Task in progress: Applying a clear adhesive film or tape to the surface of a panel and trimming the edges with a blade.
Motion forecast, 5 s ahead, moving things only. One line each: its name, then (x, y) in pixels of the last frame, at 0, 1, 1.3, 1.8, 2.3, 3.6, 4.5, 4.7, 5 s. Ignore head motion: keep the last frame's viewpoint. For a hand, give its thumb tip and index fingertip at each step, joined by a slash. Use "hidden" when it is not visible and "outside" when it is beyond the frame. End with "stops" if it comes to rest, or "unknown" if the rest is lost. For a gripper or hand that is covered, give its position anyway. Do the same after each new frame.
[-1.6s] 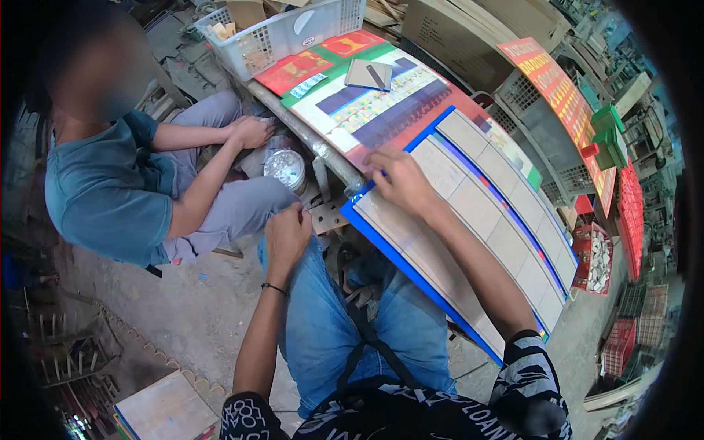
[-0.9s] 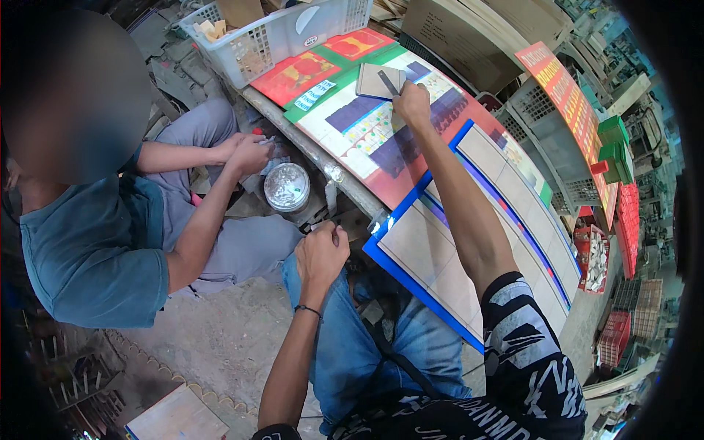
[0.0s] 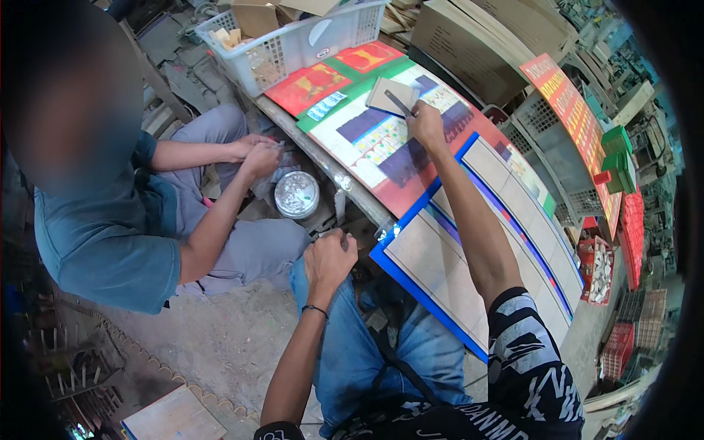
dark metal blade: (398, 103) hidden hidden (392, 189) hidden hidden (570, 400) (557, 404) (547, 403)
small square blue and tan tile: (392, 98) (382, 109) (350, 48) stops
left hand: (348, 235)/(340, 242) (343, 237)/(336, 243) (349, 234)/(341, 239) (345, 232)/(336, 236) (346, 233)/(337, 236) (323, 237)/(322, 249) (304, 227)/(307, 225) (334, 239)/(330, 219) (530, 375)/(533, 372)
right hand: (413, 116)/(415, 109) (385, 129)/(377, 94) (344, 84)/(356, 43) (389, 197)/(370, 177) (379, 156)/(384, 144) (605, 311)/(603, 314) (565, 387)/(568, 375) (547, 394)/(550, 385) (531, 394)/(535, 388)

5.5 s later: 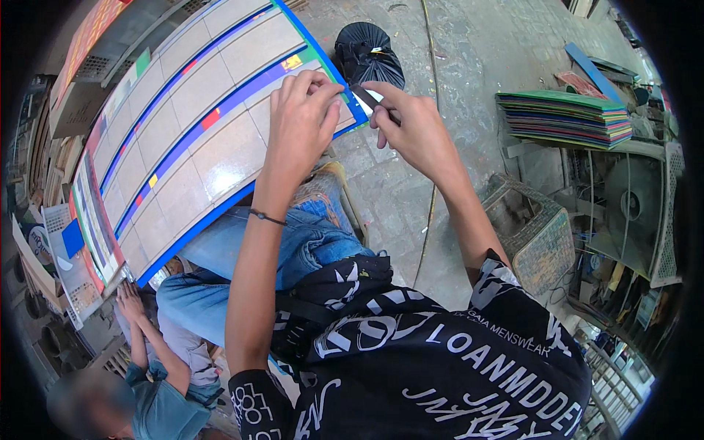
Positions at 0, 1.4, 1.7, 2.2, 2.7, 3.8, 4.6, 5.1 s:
dark metal blade: (370, 101) (398, 130) (398, 96) hidden hidden (83, 187) (82, 250) (86, 253)
roll of clear tape: (370, 102) (370, 102) (364, 100) (472, 53) (413, 7) (86, 274) (88, 323) (90, 324)
left hand: (335, 105)/(339, 92) (338, 108)/(340, 92) (341, 108)/(344, 91) (350, 102)/(350, 97) (339, 137)/(332, 127) (137, 282)/(132, 272) (129, 261)/(135, 257) (126, 271)/(131, 262)
right hand: (380, 110)/(368, 90) (400, 135)/(394, 132) (399, 100)/(390, 97) (519, 59)/(505, 47) (489, 1)/outside (88, 184)/(89, 195) (84, 249)/(87, 254) (88, 252)/(91, 256)

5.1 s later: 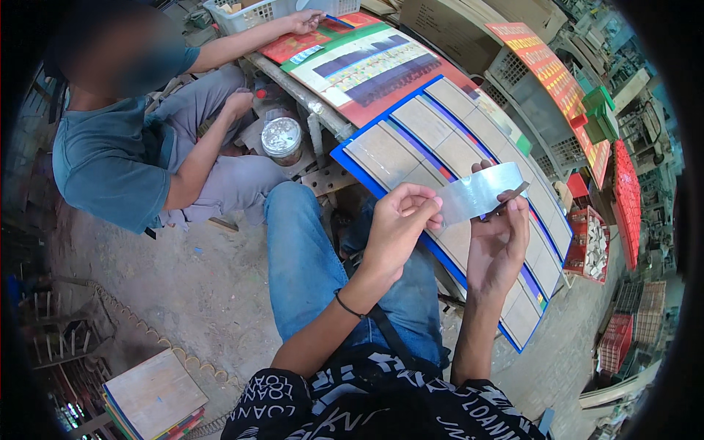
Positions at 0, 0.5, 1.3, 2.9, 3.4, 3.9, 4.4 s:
dark metal blade: (514, 192) (508, 192) (499, 191) (458, 197) (455, 194) (433, 197) (442, 196)
roll of clear tape: (481, 192) (478, 192) (480, 190) (473, 191) (456, 189) (442, 189) (435, 191)
left hand: (440, 199)/(435, 197) (429, 204)/(430, 204) (436, 214)/(435, 218) (417, 216)/(421, 224) (397, 212)/(394, 215) (379, 207)/(387, 217) (380, 206)/(382, 214)
right hand: (521, 205)/(503, 190) (514, 201)/(499, 191) (502, 201)/(494, 194) (462, 205)/(458, 197) (460, 204)/(453, 197) (438, 203)/(435, 197) (447, 202)/(442, 193)

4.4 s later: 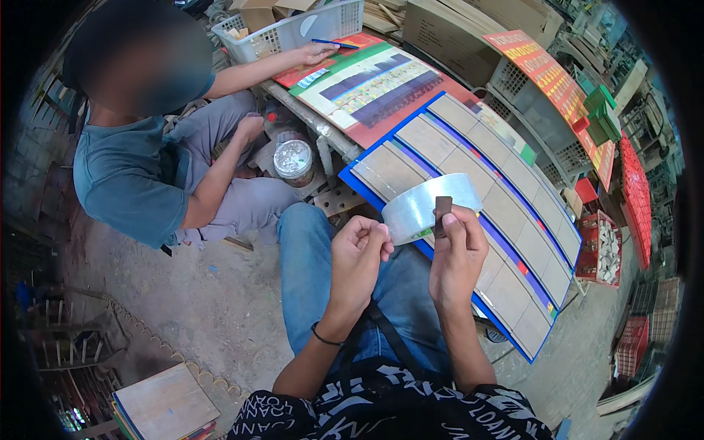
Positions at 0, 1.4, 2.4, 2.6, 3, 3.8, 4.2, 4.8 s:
dark metal blade: (442, 211) (355, 218) (315, 253) (312, 251) (333, 258) (437, 26) (396, 58) (362, 88)
roll of clear tape: (431, 207) (367, 215) (336, 244) (330, 247) (328, 255) (330, 261) stops
left hand: (384, 223)/(387, 231) (300, 238)/(295, 234) (285, 278)/(288, 280) (281, 273)/(285, 278) (281, 268)/(285, 271) (289, 278)/(292, 277) stops
right hand: (446, 217)/(442, 208) (365, 223)/(359, 216) (325, 258)/(322, 252) (325, 257)/(319, 250) (345, 259)/(334, 255) (450, 44)/(456, 38) (411, 11)/(421, 11) (381, 205)/(368, 180)

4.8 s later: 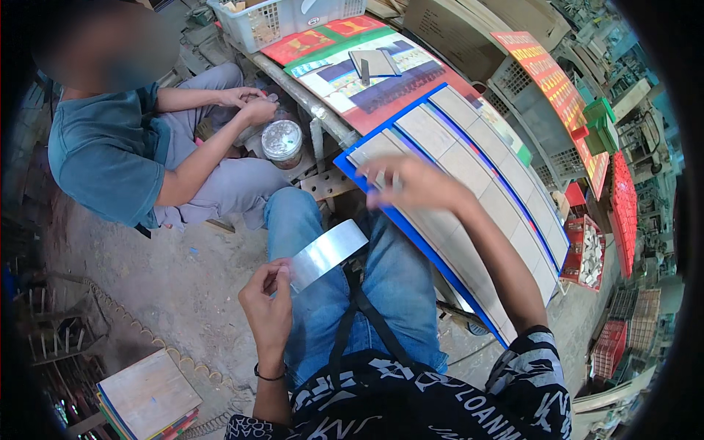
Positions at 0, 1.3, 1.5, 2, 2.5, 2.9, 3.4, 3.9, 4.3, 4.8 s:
roll of clear tape: (328, 254) (405, 317) (401, 316) (382, 306) (363, 304) (344, 304) (353, 306) stops
left hand: (284, 267)/(288, 267) (374, 274)/(356, 278) (376, 278)/(359, 280) (347, 269)/(334, 268) (324, 277)/(313, 275) (302, 285)/(296, 278) (307, 294)/(309, 288) (301, 294)/(306, 292) (303, 298)/(308, 289) (312, 293)/(306, 296)
right hand: (381, 195)/(368, 167) (422, 360)/(422, 311) (411, 357)/(418, 315) (389, 328)/(399, 308) (364, 314)/(380, 305) (348, 320)/(363, 304) (363, 321)/(371, 310) (358, 323)/(368, 310) (357, 324)/(370, 312) (358, 319)/(367, 307)

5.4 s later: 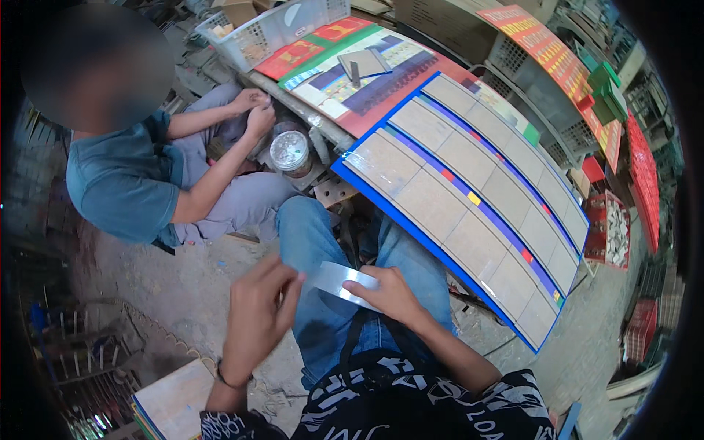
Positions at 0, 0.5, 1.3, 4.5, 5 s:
roll of clear tape: (348, 286) (361, 275) (352, 271) (350, 286) (415, 341)
left hand: (298, 275)/(291, 279) (316, 262)/(306, 269) (252, 254)/(240, 265) unknown
right hand: (346, 285)/(358, 285) (359, 287)/(370, 277) (346, 277)/(358, 273) (355, 309)/(364, 281) (428, 372)/(429, 323)

